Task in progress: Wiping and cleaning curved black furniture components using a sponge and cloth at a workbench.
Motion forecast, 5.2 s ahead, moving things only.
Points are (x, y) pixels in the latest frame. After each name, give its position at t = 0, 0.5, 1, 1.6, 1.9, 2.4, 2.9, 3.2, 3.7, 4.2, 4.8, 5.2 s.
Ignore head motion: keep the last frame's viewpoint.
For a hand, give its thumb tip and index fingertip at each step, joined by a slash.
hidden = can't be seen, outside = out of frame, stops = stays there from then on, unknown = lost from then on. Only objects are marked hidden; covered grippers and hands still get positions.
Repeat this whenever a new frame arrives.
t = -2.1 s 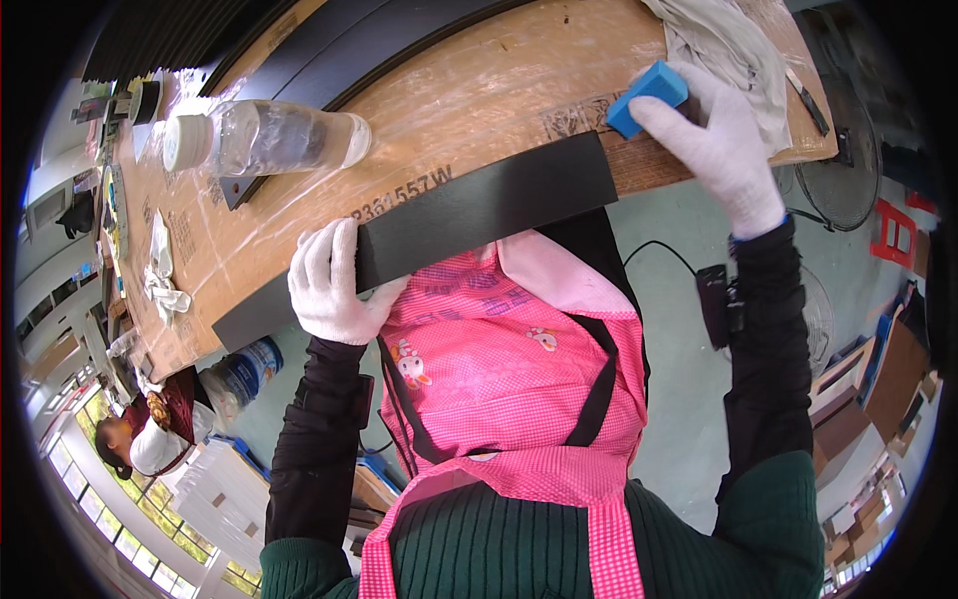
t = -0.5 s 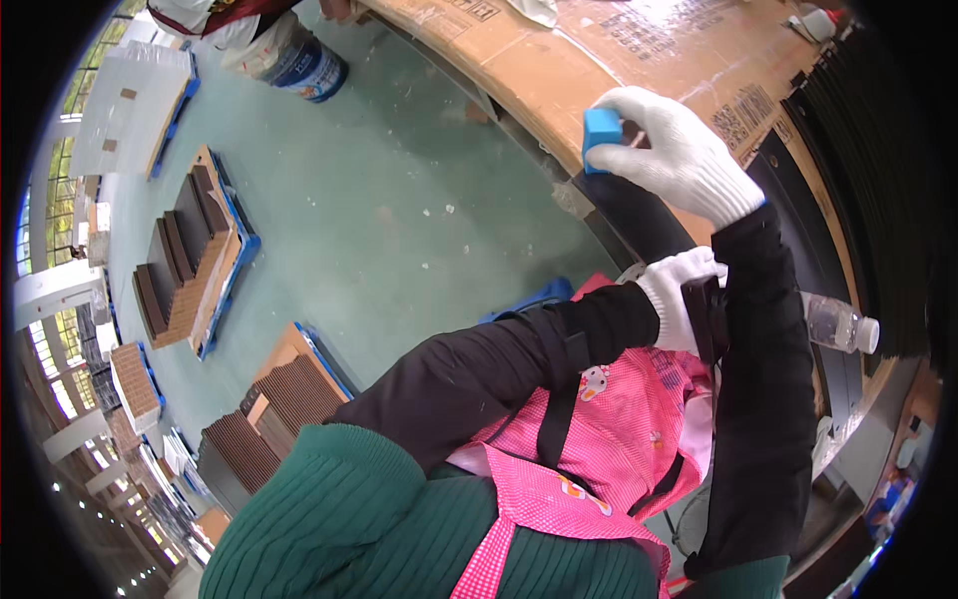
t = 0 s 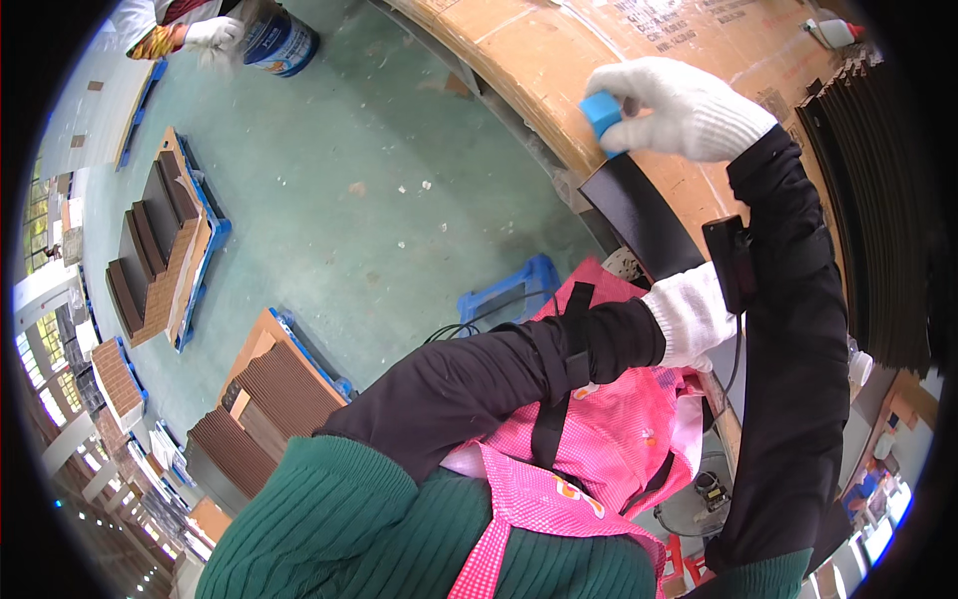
blue sponge block: (602, 117) (656, 89) (734, 207) (793, 380) (786, 417) (742, 410) (753, 223) (625, 128) (603, 138) (625, 103) (692, 416) (663, 457)
long black panel: (666, 247) (674, 251) (672, 248) (686, 217) (698, 223) (748, 326) (704, 261) (700, 240) (700, 243) (699, 245) (733, 350) (731, 335)
left hand: (701, 360)/(717, 318) (713, 347)/(717, 319) (705, 336)/(702, 314) (729, 329)/(735, 304) (742, 314)/(742, 293) (727, 324)/(748, 298) (719, 362)/(738, 333) (734, 348)/(735, 334) (739, 351)/(743, 336) (747, 351)/(755, 335) (726, 360)/(737, 325) (703, 335)/(746, 301)
right hand: (609, 142)/(603, 111) (646, 115)/(653, 93) (740, 211)/(738, 189) (785, 397)/(803, 347) (768, 435)/(803, 384) (719, 422)/(758, 385) (715, 235)/(729, 198) (625, 150)/(625, 115) (612, 162)/(612, 135) (621, 144)/(622, 111) (715, 422)/(687, 390) (681, 473)/(660, 425)

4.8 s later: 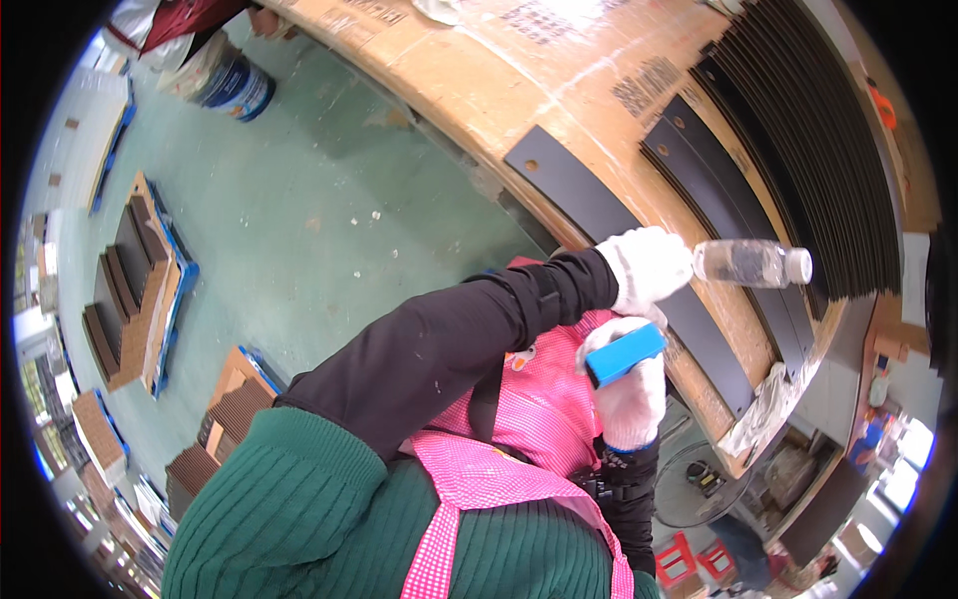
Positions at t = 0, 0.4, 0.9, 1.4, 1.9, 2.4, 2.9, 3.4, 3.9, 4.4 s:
blue sponge block: (624, 353) (634, 419) (698, 431) (737, 432) (733, 432) (761, 428) (767, 403) (767, 408) (745, 424) (766, 410)
long black panel: (671, 302) (659, 282) (637, 286) (631, 287) (631, 290) (625, 290) (622, 298) (619, 294) stops
left hand: (665, 313)/(670, 277) (635, 293)/(672, 251) (570, 259)/(627, 221) (555, 251)/(617, 214) (556, 252)/(616, 211) (552, 253)/(610, 206) (549, 256)/(604, 203) (543, 250)/(604, 204) (547, 251)/(605, 204) (547, 248)/(613, 207)
right hand: (649, 353)/(614, 330) (629, 416)/(598, 373) (678, 421)/(682, 400) (719, 418)/(726, 414) (715, 419)/(721, 415) (743, 417)/(746, 412) (750, 390)/(751, 384) (750, 393)/(751, 389) (722, 415)/(726, 411) (753, 397)/(753, 394)

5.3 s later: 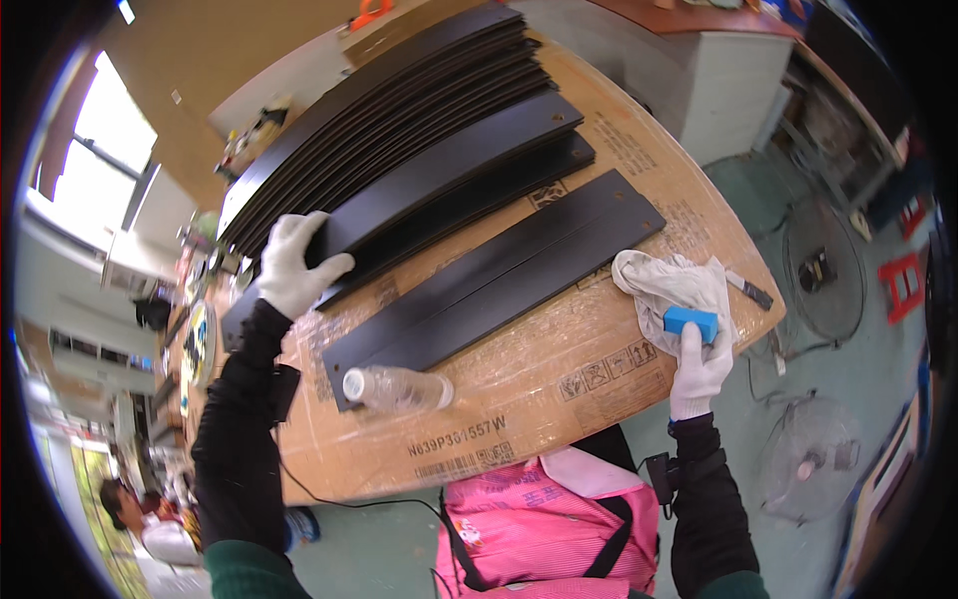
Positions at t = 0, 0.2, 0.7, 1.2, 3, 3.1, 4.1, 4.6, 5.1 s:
blue sponge block: (690, 323) (691, 330) (684, 331) (555, 325) (540, 337) stops
long black panel: (382, 199) (443, 202) (434, 223) stops
long black panel: (472, 270) (472, 270) (486, 265) (482, 261) (502, 454) (505, 449) (529, 429) stops
white wiping cloth: (669, 289) (669, 289) (669, 289) (669, 289) (510, 461) (522, 453) (645, 381) (691, 374) (690, 386)
left hand: (343, 263)/(321, 216) (415, 241)/(394, 203) (421, 322)/(409, 281) (400, 324)/(392, 273) (440, 489)/(433, 442) (438, 488)/(431, 441) (440, 485)/(431, 439) (440, 484)/(432, 437) (433, 488)/(428, 439)
right hand: (683, 328)/(695, 312) (683, 337)/(700, 319) (680, 339)/(699, 319) (562, 338)/(572, 312) (556, 427)/(543, 423) (549, 435)/(534, 431) (657, 379)/(665, 367) (709, 387)/(706, 357) (707, 400)/(699, 364)

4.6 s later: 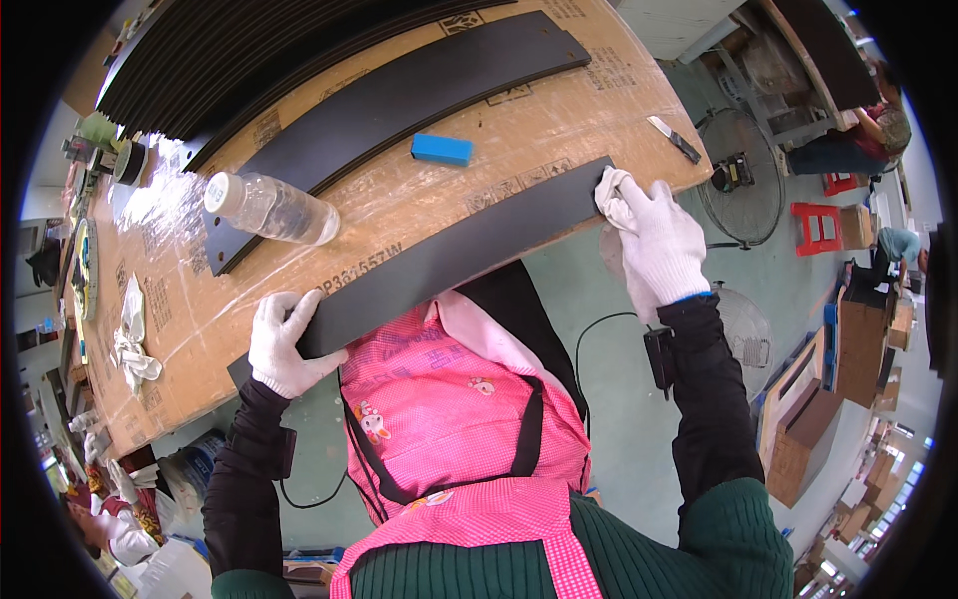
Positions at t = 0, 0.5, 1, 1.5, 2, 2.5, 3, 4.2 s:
long black panel: (434, 264) (434, 268) (436, 263) (437, 266) (437, 262) (434, 266) (420, 274) (361, 301)
white wiping cloth: (615, 202) (614, 219) (608, 198) (621, 216) (610, 197) (622, 223) (561, 193) (397, 244)
left hand: (334, 355)/(317, 294) (328, 362)/(314, 298) (330, 358)/(317, 295) (329, 359)/(315, 297) (327, 360)/(314, 296) (333, 358)/(316, 297) (338, 355)/(323, 291) (267, 393)/(230, 338)
right hand: (631, 228)/(627, 195) (628, 242)/(618, 202) (630, 222)/(620, 186) (636, 233)/(631, 204) (632, 218)/(621, 187) (639, 244)/(633, 216) (575, 223)/(556, 192) (386, 270)/(372, 248)

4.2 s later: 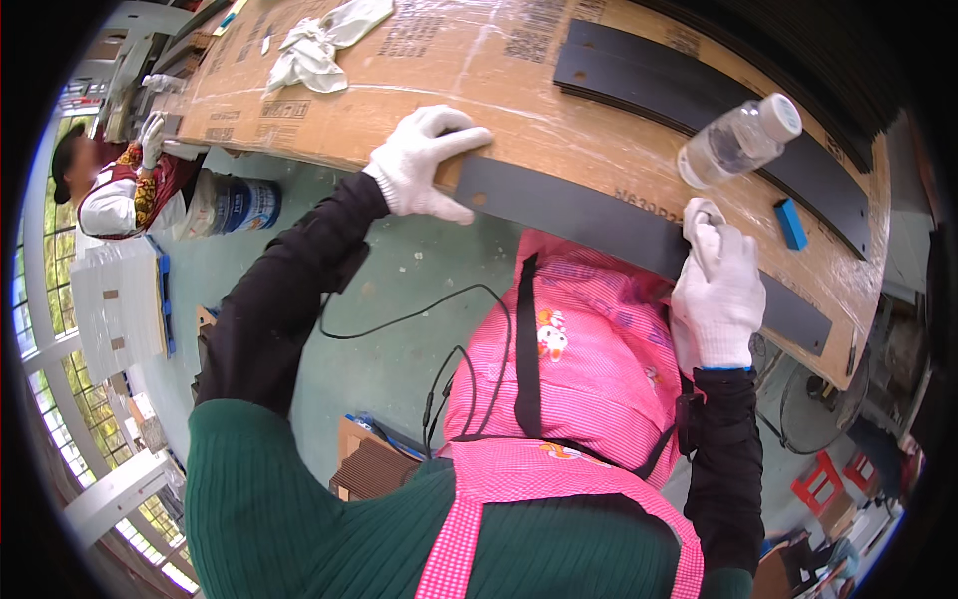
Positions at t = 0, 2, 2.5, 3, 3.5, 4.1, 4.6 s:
long black panel: (651, 243) (626, 262) (620, 228) (622, 238) (628, 236) (652, 224) (652, 224)
white wiping cloth: (700, 232) (787, 395) (791, 287) (821, 316) (823, 327) (827, 317) (830, 318)
clear plastic bottle with white cap: (737, 142) (737, 142) (737, 142) (737, 142) (737, 142) (737, 131) (822, 330)
left hand: (462, 214)/(486, 135) (422, 193)/(440, 156) (474, 152)/(456, 149) (471, 154)/(453, 150) (464, 146)/(445, 143) (709, 151)/(693, 89) (770, 322)/(794, 276)
right hand: (698, 248)/(703, 222) (826, 362)/(832, 347) (783, 310)/(787, 296) (809, 326)/(817, 315) (822, 332)/(828, 334) (825, 325)/(833, 324) (827, 323)/(835, 325)

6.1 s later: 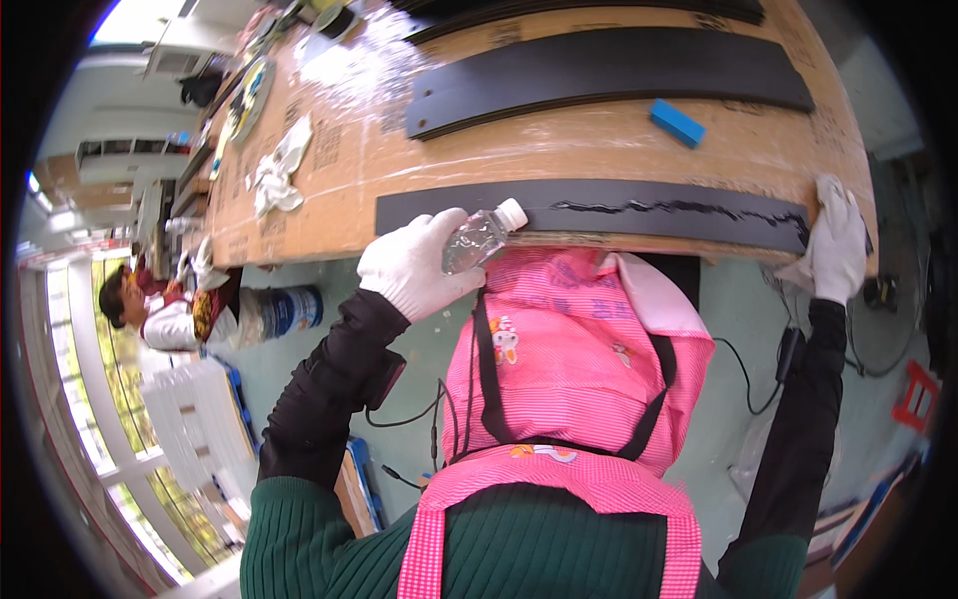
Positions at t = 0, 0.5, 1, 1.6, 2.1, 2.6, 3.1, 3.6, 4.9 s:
long black panel: (599, 207) (599, 207) (599, 207) (599, 207) (599, 207) (599, 207) (599, 207) (610, 236) (616, 231)
white wiping cloth: (823, 202) (839, 219) (845, 218) (842, 211) (842, 209) (836, 316) (790, 277) (798, 228) (778, 295)
clear plastic bottle with white cap: (476, 240) (375, 257) (395, 244) (402, 253) (342, 257) (322, 178) (312, 168) stops
left hand: (477, 275)/(461, 217) (395, 290)/(367, 246) (418, 276)/(392, 233) (426, 287)/(398, 240) (369, 278)/(342, 241) (314, 171)/(289, 161) (398, 243)/(373, 195) (407, 241)/(397, 183) (406, 239)/(395, 180)
right hand: (829, 206)/(837, 190) (838, 210)/(846, 192) (840, 215)/(852, 202) (838, 214)/(854, 203) (839, 209)/(848, 198) (873, 244)/(870, 225) (809, 222)/(825, 222) (788, 222)/(797, 213) (797, 234)/(807, 235)

